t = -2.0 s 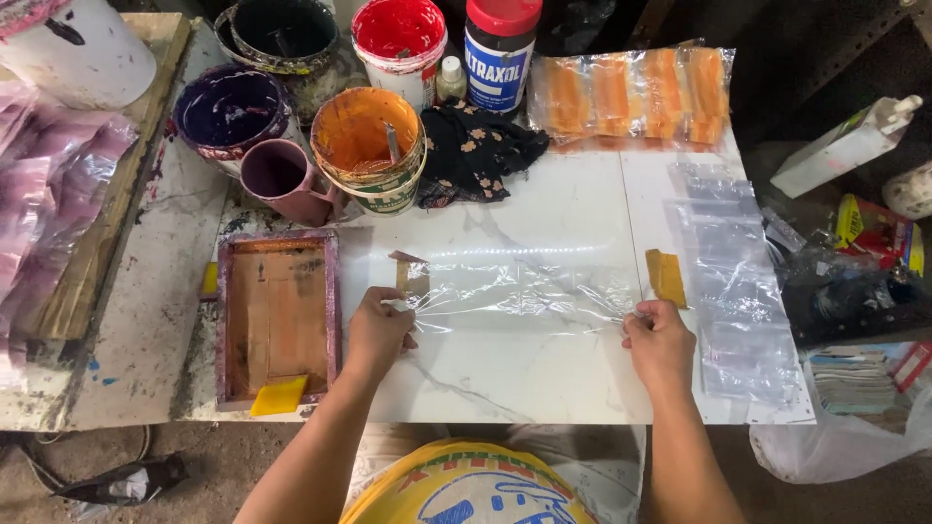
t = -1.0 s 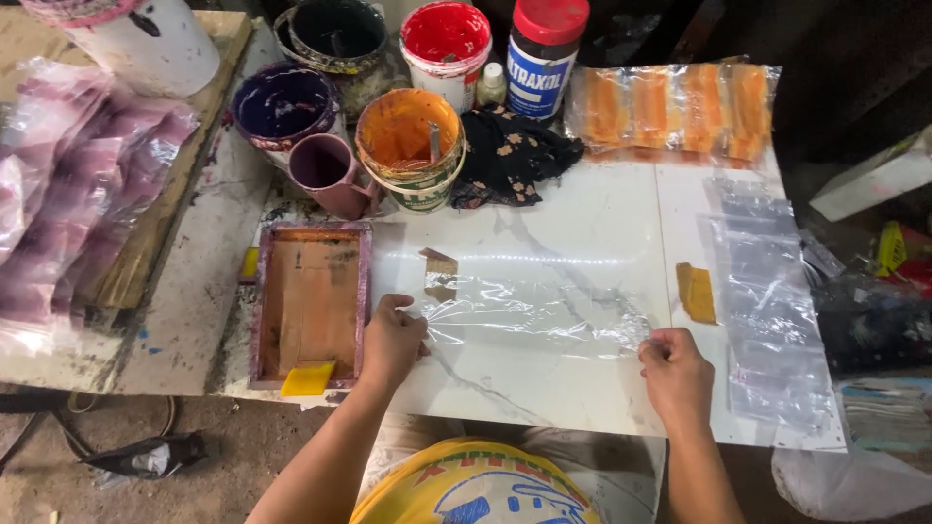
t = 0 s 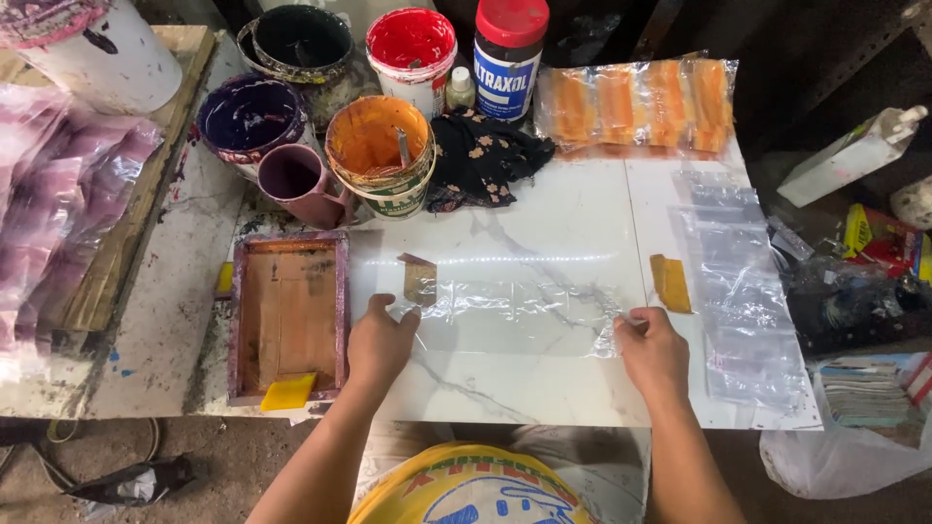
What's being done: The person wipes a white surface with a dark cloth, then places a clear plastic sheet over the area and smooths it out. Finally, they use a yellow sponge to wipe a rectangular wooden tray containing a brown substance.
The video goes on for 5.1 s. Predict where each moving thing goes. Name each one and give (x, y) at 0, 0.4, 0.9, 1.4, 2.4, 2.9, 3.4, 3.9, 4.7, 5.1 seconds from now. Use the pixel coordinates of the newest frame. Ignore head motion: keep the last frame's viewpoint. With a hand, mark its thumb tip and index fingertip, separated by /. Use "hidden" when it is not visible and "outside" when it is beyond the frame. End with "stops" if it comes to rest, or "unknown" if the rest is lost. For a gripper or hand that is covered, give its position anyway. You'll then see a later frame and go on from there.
left hand: (412, 314)/(389, 303) (406, 288)/(396, 272) (394, 287)/(392, 269) (507, 352)/(500, 305) (632, 384)/(612, 318) (536, 351)/(500, 296) (457, 319)/(423, 285) (613, 356)/(597, 300) (455, 309)/(432, 266) (621, 352)/(605, 290)
right hand: (620, 321)/(633, 318) (620, 298)/(627, 291) (618, 291)/(623, 283) (601, 307)/(606, 287) (634, 331)/(635, 309) (629, 331)/(635, 312) (622, 330)/(631, 312) (656, 332)/(643, 308) (596, 338)/(596, 319) (602, 337)/(605, 312)

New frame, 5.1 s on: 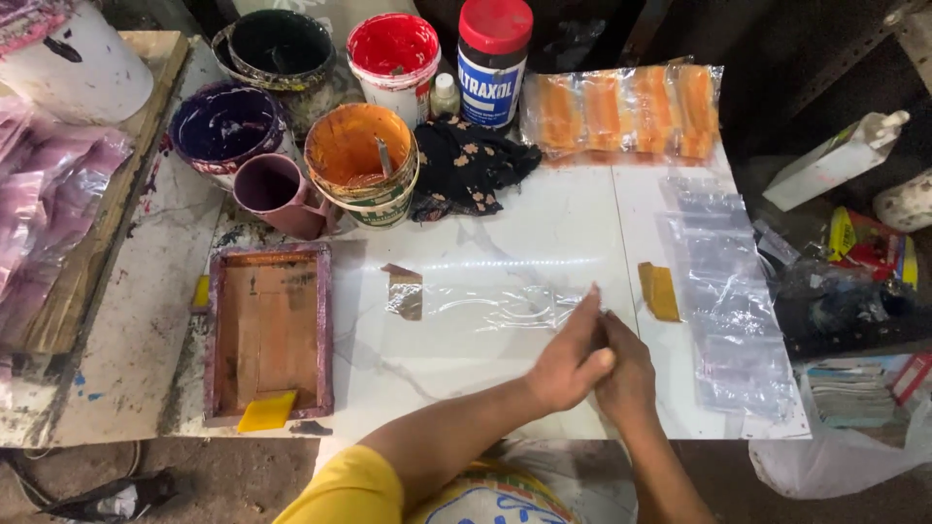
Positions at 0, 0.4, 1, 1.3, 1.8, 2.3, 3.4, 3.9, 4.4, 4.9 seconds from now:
left hand: (611, 357)/(595, 293) (537, 299)/(516, 253) (585, 370)/(570, 313) (535, 338)/(513, 287) (520, 328)/(495, 285) (512, 323)/(495, 285) (491, 337)/(449, 294) (490, 360)/(457, 304) (449, 322)/(405, 280) (447, 322)/(402, 281)
right hand: (592, 340)/(595, 314) (611, 347)/(596, 319) (598, 342)/(592, 321) (581, 343)/(590, 318) (547, 326)/(566, 290) (535, 351)/(550, 307) (555, 334)/(585, 300) (555, 352)/(569, 312) (563, 342)/(589, 306) (562, 344)/(603, 306)

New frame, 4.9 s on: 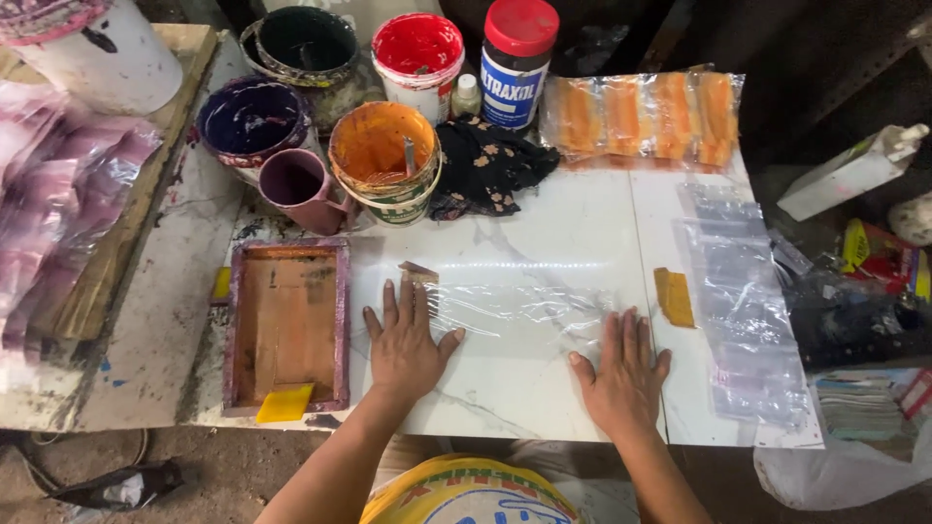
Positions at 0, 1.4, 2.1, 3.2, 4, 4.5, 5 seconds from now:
rectangular wooden screen frame: (288, 326) (288, 326) (288, 326) (416, 352) (593, 287) (599, 278) (602, 297)
yellow squeegee sponge: (285, 403) (285, 403) (285, 403) (420, 439) (599, 351) (605, 341) (609, 359)
left hand: (461, 327)/(417, 284) (462, 334)/(431, 290) (331, 368)/(300, 343) (355, 387)/(362, 379) (536, 310)/(532, 297) (545, 302)/(538, 290) (547, 318)/(541, 306)
right hand: (575, 352)/(616, 314) (568, 367)/(598, 327) (492, 398)/(499, 351) (480, 411)/(478, 367) (667, 314)/(648, 298) (671, 304)/(652, 293) (678, 324)/(656, 311)

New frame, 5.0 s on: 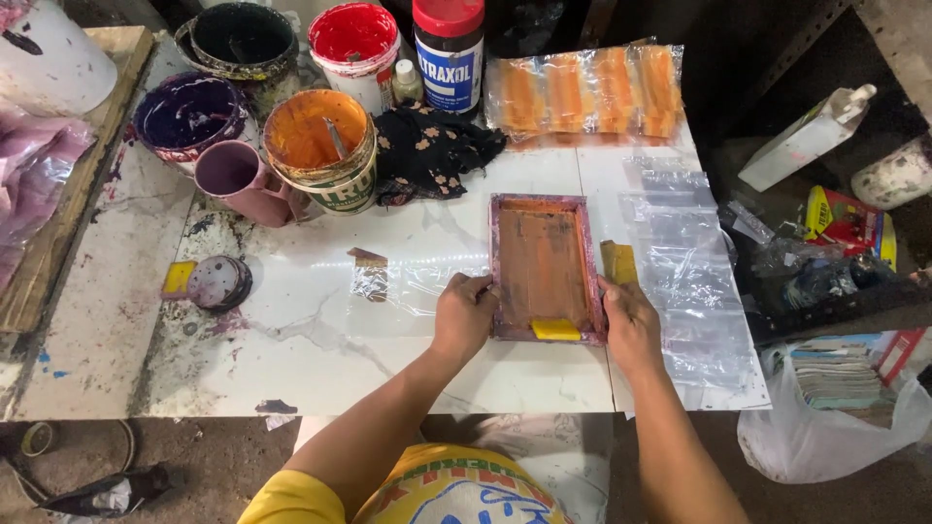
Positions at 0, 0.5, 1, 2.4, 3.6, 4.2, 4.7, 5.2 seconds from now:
rectangular wooden screen frame: (545, 268) (546, 278) (551, 285) (551, 297) stops
yellow squeegee sponge: (555, 329) (559, 344) (565, 356) (565, 369) stops
left hand: (494, 292)/(490, 282) (492, 309)/(492, 296) (488, 319)/(496, 306) stops
right hand: (615, 289)/(599, 279) (615, 298)/(603, 286) (623, 313)/(608, 297) (627, 320)/(610, 311) (623, 320)/(607, 312) stops

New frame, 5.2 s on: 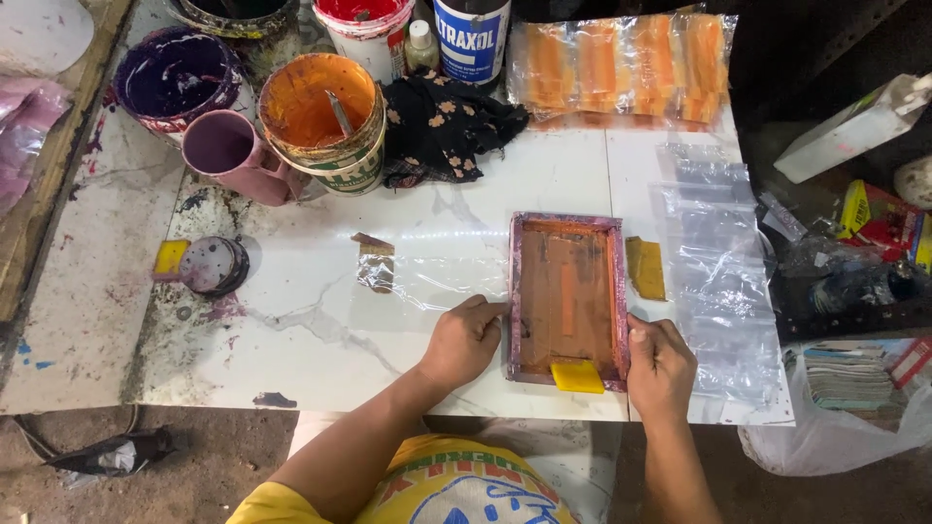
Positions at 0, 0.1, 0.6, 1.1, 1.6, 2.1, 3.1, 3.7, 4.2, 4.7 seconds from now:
yellow squeegee sponge: (577, 377) (577, 377) (566, 371) (575, 283) (549, 251) (568, 361) (594, 259) (591, 246) (565, 233) (564, 341)
left hand: (494, 320)/(507, 309) (489, 317)/(501, 305) (544, 371)/(524, 307) (542, 389)/(523, 303) stops
right hand: (643, 325)/(629, 318) (655, 331)/(644, 315) (566, 381)/(563, 360) (584, 289)/(580, 284) (554, 252)/(549, 254) (577, 356)/(566, 356) (595, 265)/(609, 262) (590, 255)/(602, 254) (576, 237)/(569, 238) (573, 348)/(564, 343)

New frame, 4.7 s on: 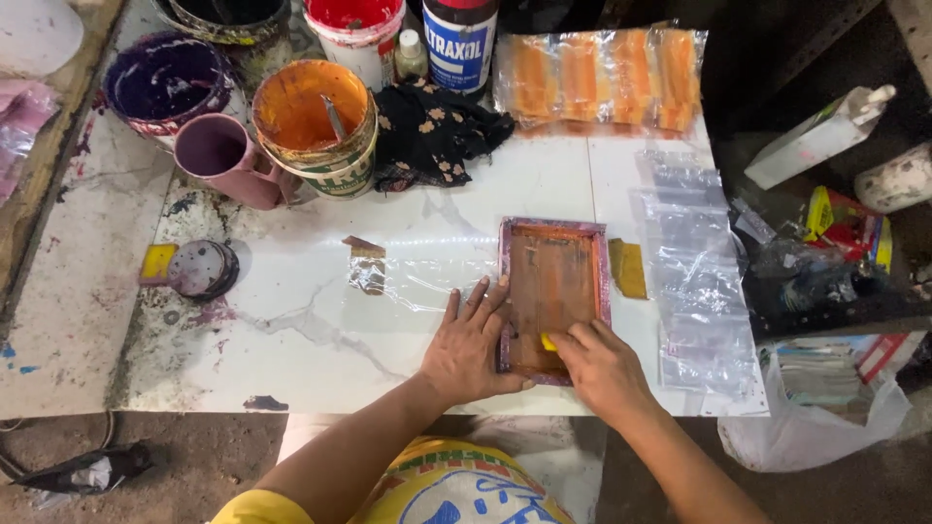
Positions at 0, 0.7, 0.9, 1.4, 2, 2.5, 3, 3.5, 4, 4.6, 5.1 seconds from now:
yellow squeegee sponge: (552, 342) (547, 319) (563, 338) (555, 268) (572, 273) (570, 251) (548, 244) (549, 350) (570, 265) (560, 243) (554, 237)
right hand: (561, 348)/(552, 344) (556, 318)/(542, 324) (577, 336)/(561, 334) (562, 278)/(558, 274) (579, 280)/(580, 278) (574, 262)/(581, 257) (557, 249)/(556, 248) (562, 352)/(553, 350) (573, 277)/(582, 276) (573, 247)/(569, 245) (565, 241)/(565, 245)

